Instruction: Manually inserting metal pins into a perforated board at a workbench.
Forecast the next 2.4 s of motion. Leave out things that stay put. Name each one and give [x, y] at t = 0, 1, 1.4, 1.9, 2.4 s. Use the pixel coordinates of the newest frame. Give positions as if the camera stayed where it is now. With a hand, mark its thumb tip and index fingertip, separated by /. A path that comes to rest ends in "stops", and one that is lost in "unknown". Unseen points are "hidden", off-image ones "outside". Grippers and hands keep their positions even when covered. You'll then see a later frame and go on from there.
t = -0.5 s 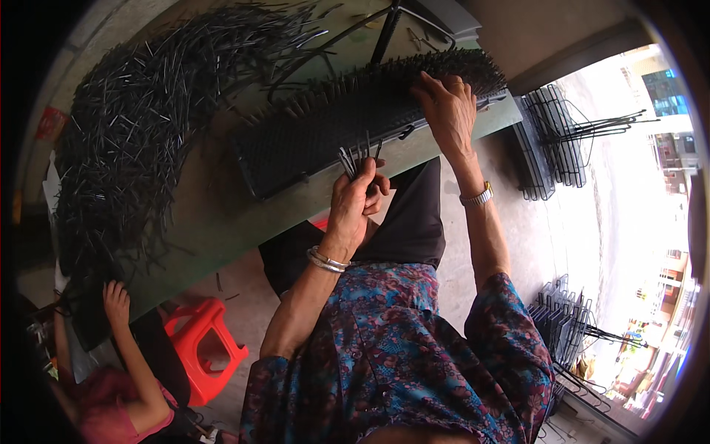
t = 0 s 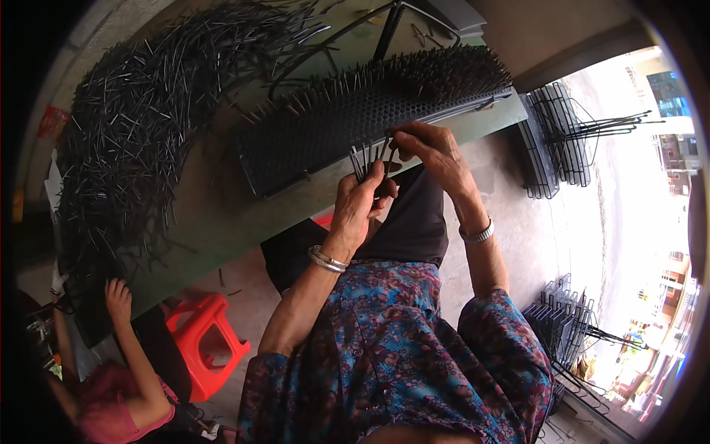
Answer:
bunch of dark metal pins: [364, 163] [351, 155] [343, 159] [366, 160] [372, 164]
single dark metal pin: hidden hidden hidden [385, 152] [399, 156]
left hand: [382, 158]/[392, 175] [363, 150]/[379, 160] [354, 154]/[370, 161] [379, 161]/[396, 168] [386, 162]/[400, 174]
right hand: [401, 137]/[394, 136] [463, 98]/[464, 93] [455, 93]/[452, 88] [441, 94]/[441, 83] [412, 145]/[409, 142]

